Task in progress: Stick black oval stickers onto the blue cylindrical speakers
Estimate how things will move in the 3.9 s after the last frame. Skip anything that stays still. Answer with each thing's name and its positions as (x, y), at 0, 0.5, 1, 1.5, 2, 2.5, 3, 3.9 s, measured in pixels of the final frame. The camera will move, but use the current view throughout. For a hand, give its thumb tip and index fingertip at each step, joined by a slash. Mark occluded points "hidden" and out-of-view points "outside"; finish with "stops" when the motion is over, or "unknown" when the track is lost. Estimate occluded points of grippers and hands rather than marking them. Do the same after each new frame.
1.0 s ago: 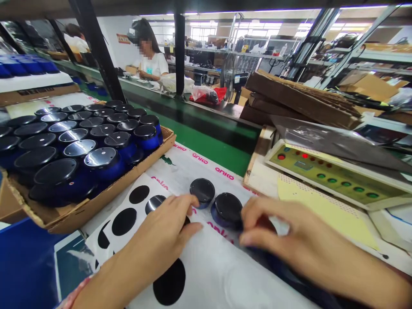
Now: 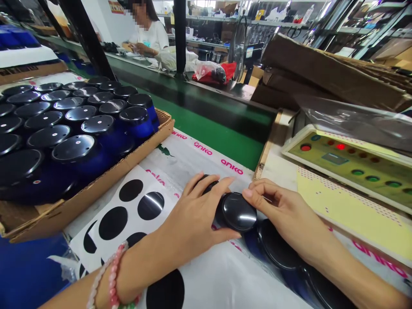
black oval sticker: (165, 292) (165, 292) (165, 292) (165, 292) outside (227, 169) (215, 182) (208, 191)
blue cylindrical speaker: (207, 187) (207, 187) (207, 187) (207, 187) (207, 187) (207, 187) (204, 197) (208, 198)
left hand: (235, 232)/(236, 184) (235, 230)/(236, 183) (237, 229)/(236, 184) (187, 222)/(206, 193) (164, 230)/(169, 220) (197, 213)/(209, 224) (211, 219)/(206, 168) (209, 218)/(205, 182)
right hand: (244, 189)/(250, 206) (243, 189)/(250, 204) (245, 193)/(255, 207) (212, 267)/(212, 246) outside (233, 159)/(234, 174) (221, 168)/(226, 180) (211, 176)/(221, 191)

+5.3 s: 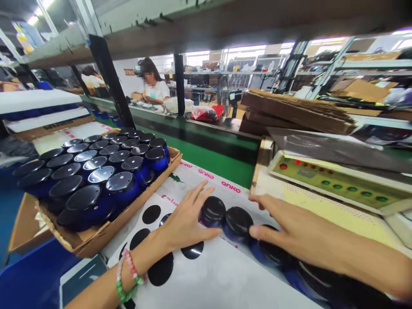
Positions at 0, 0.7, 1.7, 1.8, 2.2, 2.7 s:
blue cylindrical speaker: (212, 213) (213, 153) hidden hidden hidden hidden
blue cylindrical speaker: (270, 247) (255, 210) hidden hidden hidden hidden
blue cylindrical speaker: hidden hidden outside outside (237, 161) (213, 153)
blue cylindrical speaker: hidden hidden outside outside (272, 182) (222, 159)
left hand: (219, 235)/(216, 191) (215, 166)/(212, 151) outside/(378, 287) outside/(379, 302) (236, 167)/(239, 157) (219, 157)/(222, 150)
right hand: (248, 227)/(246, 202) (250, 216)/(242, 187) outside outside (266, 193)/(267, 166) (222, 165)/(224, 158)

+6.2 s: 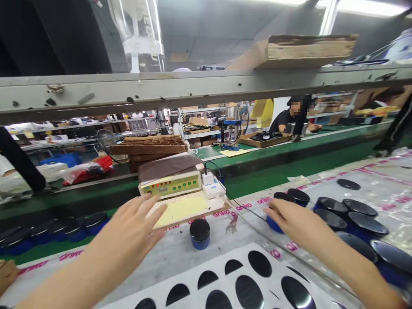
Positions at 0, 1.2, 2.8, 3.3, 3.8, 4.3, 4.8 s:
blue cylindrical speaker: (200, 233) (178, 253) (151, 288) outside (175, 302) (133, 245) (133, 245)
blue cylindrical speaker: (277, 218) (200, 233) (200, 233) (200, 233) (200, 233) (200, 232) (194, 251)
black charging cable: (248, 210) (225, 218) (204, 233) (211, 226) (217, 219) (223, 214) (213, 227)
left hand: (174, 214)/(178, 198) (167, 238)/(176, 232) outside/(158, 267) outside outside/(185, 260) (204, 253)/(192, 214) (181, 233)/(199, 232)
right hand: (267, 213)/(267, 216) (238, 256)/(236, 257) (183, 274)/(182, 289) unknown

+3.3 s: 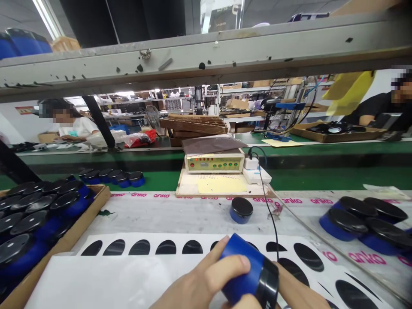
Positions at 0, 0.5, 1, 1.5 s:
blue cylindrical speaker: (250, 272) (234, 252) (188, 201) (188, 201)
blue cylindrical speaker: (241, 210) (241, 210) (242, 210) (247, 221)
black charging cable: (268, 205) (274, 202) (279, 199) (278, 206)
left hand: (238, 295)/(258, 287) (229, 266)/(245, 225) (249, 227)/(236, 191) (246, 201)/(257, 207)

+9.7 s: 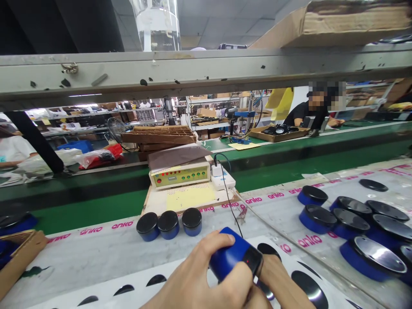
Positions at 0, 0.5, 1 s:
left hand: (230, 270)/(248, 287) (258, 294)/(257, 266) (229, 263)/(244, 232)

